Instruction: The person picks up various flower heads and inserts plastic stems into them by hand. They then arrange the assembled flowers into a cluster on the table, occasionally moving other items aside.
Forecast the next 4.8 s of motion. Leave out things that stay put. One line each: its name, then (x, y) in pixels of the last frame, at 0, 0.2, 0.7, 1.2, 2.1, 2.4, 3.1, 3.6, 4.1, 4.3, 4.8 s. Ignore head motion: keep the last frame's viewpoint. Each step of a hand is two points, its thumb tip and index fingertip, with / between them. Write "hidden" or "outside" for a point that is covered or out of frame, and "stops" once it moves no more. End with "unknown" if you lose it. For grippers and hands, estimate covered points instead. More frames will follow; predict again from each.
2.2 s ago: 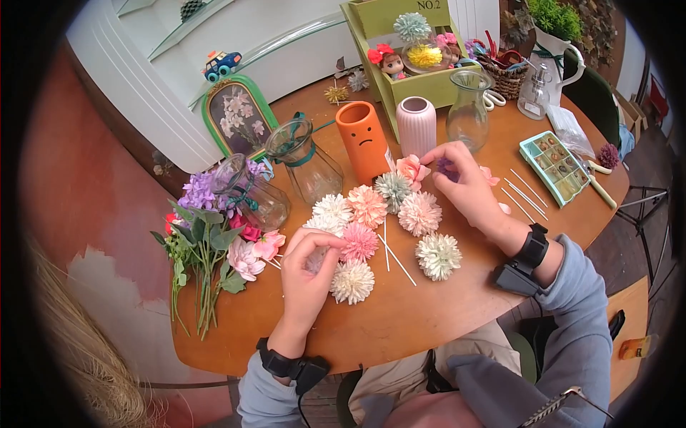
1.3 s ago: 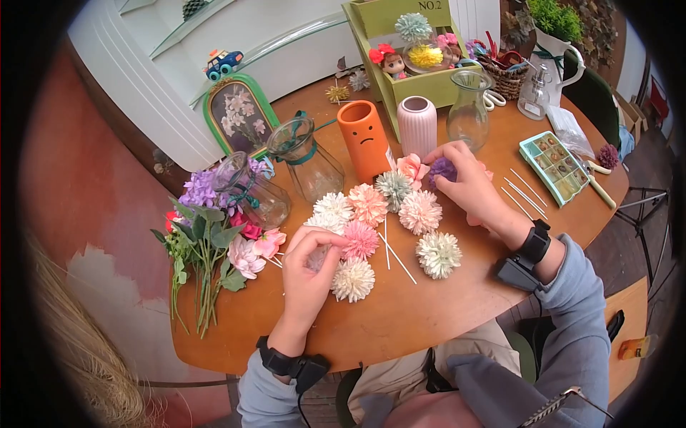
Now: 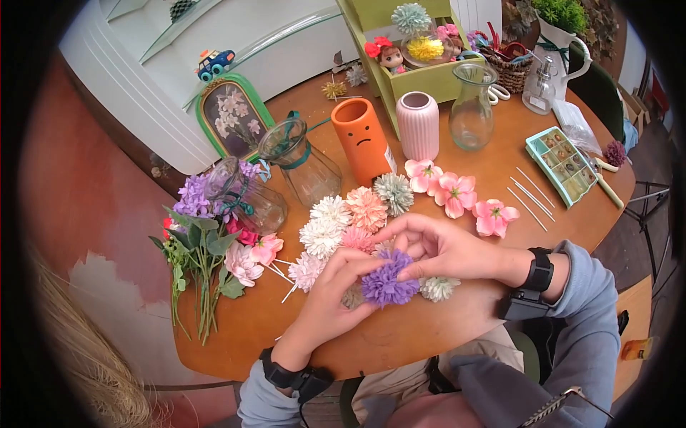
purple pompom flower head: (389, 279) (388, 279) (382, 277) (383, 282) (385, 273) (388, 278) (393, 242) (403, 242) (443, 197) (443, 204) (464, 227)
pale peach pompom flower head: hidden hidden hidden hidden hidden hidden hidden (390, 264) (408, 194) (413, 197) (438, 219)
cream pompom flower head: (353, 296) (353, 296) (353, 296) (353, 296) (353, 296) (353, 296) (353, 296) (340, 282) (304, 260) stops
greenish-white pompom flower head: (438, 287) (438, 287) (438, 287) (438, 287) (438, 287) (438, 287) (438, 287) (438, 287) (438, 287) (438, 287) (360, 253)
left hand: (380, 298)/(385, 262) (374, 293)/(368, 274) (372, 286)/(360, 277) (365, 281)/(359, 279) (360, 276)/(362, 270) (363, 277)/(362, 272) (364, 277)/(366, 278) (351, 293)/(348, 261) (317, 253)/(314, 234) (400, 307)/(419, 282) (360, 240)/(367, 234)
right hand: (403, 277)/(375, 240) (398, 269)/(375, 247) (402, 282)/(383, 256) (404, 287)/(402, 269) (404, 273)/(398, 257) (406, 278)/(408, 265) (408, 242)/(417, 231) (404, 262)/(387, 235) (431, 200)/(423, 189) (432, 195)/(425, 186) (436, 188)/(440, 202)

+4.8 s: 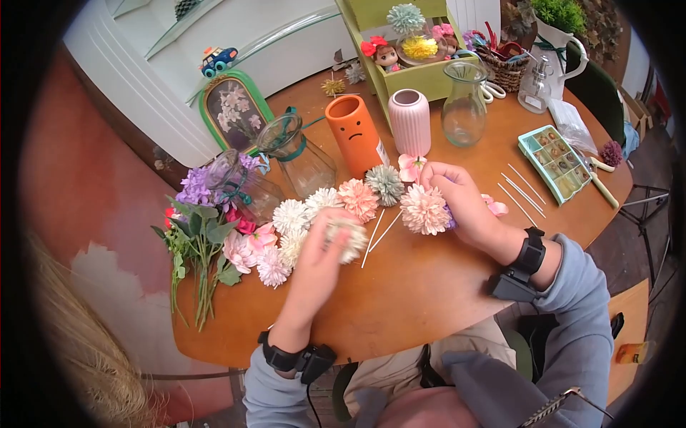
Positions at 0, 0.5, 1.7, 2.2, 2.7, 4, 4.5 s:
purple pompom flower head: (449, 218) hidden (448, 227) (442, 230) hidden (434, 231) (433, 231)
pale peach pompom flower head: (424, 210) (433, 213) (425, 219) (417, 231) hidden (407, 227) (407, 228)
greenish-white pompom flower head: (346, 239) (292, 224) (331, 203) stops
bunch of white plastic stems: (270, 256) (270, 256) (313, 273) (314, 283) (294, 270) (300, 273) (304, 267)
left hand: (348, 227)/(355, 222) (277, 208)/(288, 207) (305, 284)/(300, 279) (296, 293)/(296, 291) (280, 281)/(278, 276) (289, 286)/(282, 283) (294, 274)/(291, 272)
right hand: (423, 181)/(426, 194) (426, 184)/(433, 197) (422, 189)/(421, 201) (414, 203)/(415, 217) (399, 309)/(411, 301) (407, 199)/(402, 209) (407, 200)/(403, 211)

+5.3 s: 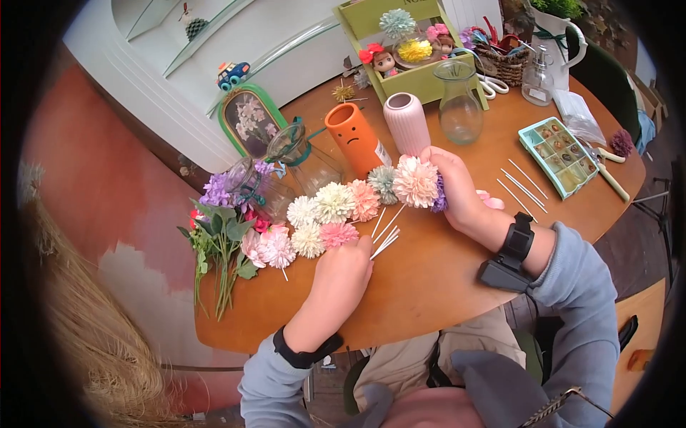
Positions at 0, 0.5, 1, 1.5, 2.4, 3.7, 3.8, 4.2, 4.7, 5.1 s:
purple pompom flower head: (438, 194) (435, 200) (434, 201) (434, 202) (432, 204) (431, 207) stops
pale peach pompom flower head: (416, 182) (412, 190) (411, 191) (409, 192) (408, 194) (405, 199) stops
bunch of white plastic stems: (383, 244) (378, 221) (407, 251) (367, 241) (334, 265) (325, 261) (325, 261) (315, 254) stops
left hand: (368, 262)/(363, 255) (369, 234)/(365, 221) (385, 259)/(382, 256) (358, 252)/(354, 247) (320, 228)/(335, 246) (291, 218)/(313, 231) (288, 216)/(313, 231) (276, 208)/(300, 219) (288, 202)/(304, 217) (295, 214)/(308, 248)
right hand: (424, 157)/(419, 167) (421, 163)/(414, 174) (421, 164)/(416, 175) (419, 165)/(414, 176) (417, 169)/(412, 180) (415, 174)/(409, 182) stops

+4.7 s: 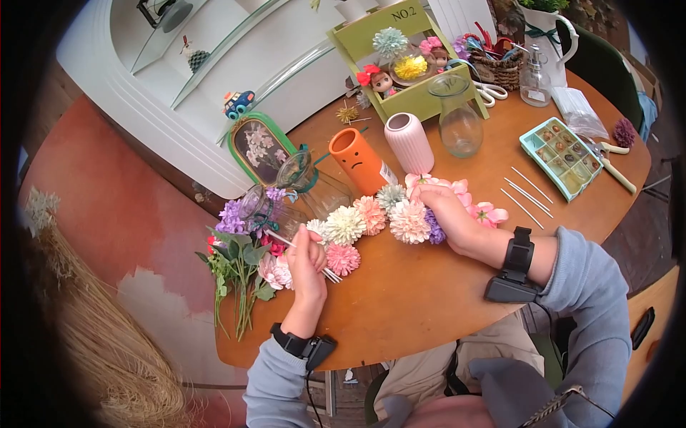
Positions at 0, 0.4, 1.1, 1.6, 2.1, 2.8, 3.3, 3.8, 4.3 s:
bunch of white plastic stems: (327, 273) (330, 276) (327, 278) (329, 279) (337, 289) (314, 307) (295, 290) (289, 299) (292, 306)
left hand: (299, 228)/(315, 241) (306, 239)/(320, 270) (271, 248)/(309, 277) (296, 250)/(308, 271) (339, 251)/(348, 252) (329, 297)/(328, 323) (298, 294)/(288, 290) (286, 308)/(282, 305) (295, 314)/(292, 320)

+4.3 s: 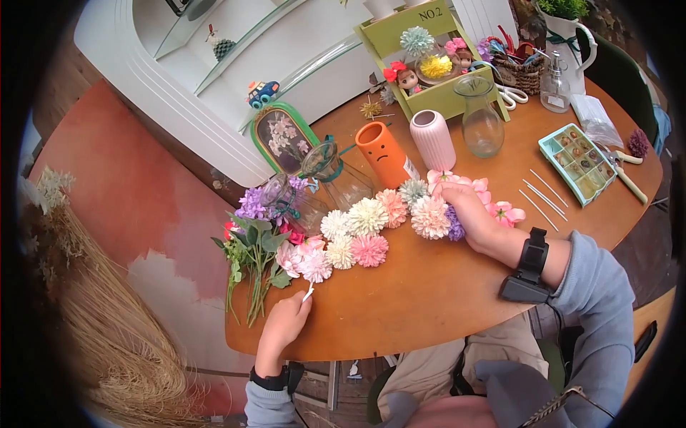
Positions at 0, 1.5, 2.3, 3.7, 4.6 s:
light pink pompom flower head: (315, 264) (362, 299) (367, 303) (368, 305) (372, 299)
bunch of white plastic stems: (308, 294) (321, 302) hidden hidden (333, 317)
left hand: (311, 302)/(306, 309) (335, 290)/(335, 316) (347, 296)/(345, 324) (357, 303)/(353, 323) (302, 292)/(330, 311)

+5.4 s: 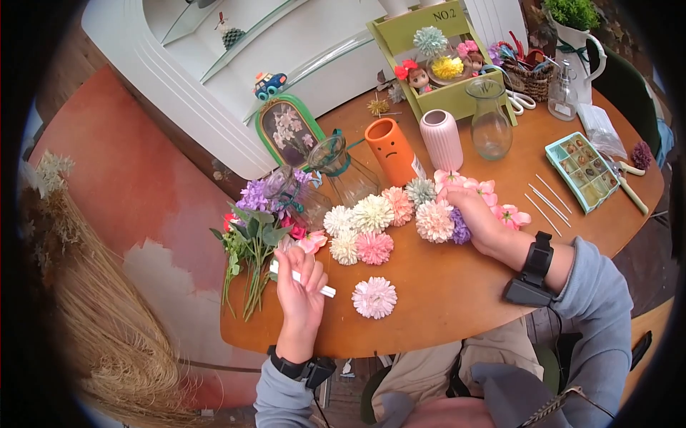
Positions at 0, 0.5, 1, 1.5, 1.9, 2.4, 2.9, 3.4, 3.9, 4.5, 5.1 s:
pale peach pompom flower head: (435, 221) (435, 226) (421, 228) (398, 234) stops
bunch of white plastic stems: (304, 280) (332, 232) (339, 250) (348, 259) (349, 262) (352, 246) (359, 242) (363, 241) (445, 174) (539, 196) (537, 187)
left hand: (275, 249)/(298, 263) (318, 204)/(338, 193) (316, 214)/(353, 224) (323, 219)/(364, 236) (326, 229)/(375, 250) (348, 235)/(365, 222) (351, 234)/(356, 208) (354, 232)/(362, 221) (341, 224)/(357, 218) (345, 225)/(363, 226) (349, 227)/(367, 230)
right hand: (442, 198)/(438, 204) (443, 204)/(436, 209) (437, 208)/(425, 209) (438, 187)/(420, 178) (366, 279)/(375, 285) (370, 268)/(377, 281) (372, 262)/(376, 276) (374, 256)/(380, 271) (470, 191)/(476, 187) (547, 213)/(563, 201) (551, 200)/(540, 176)

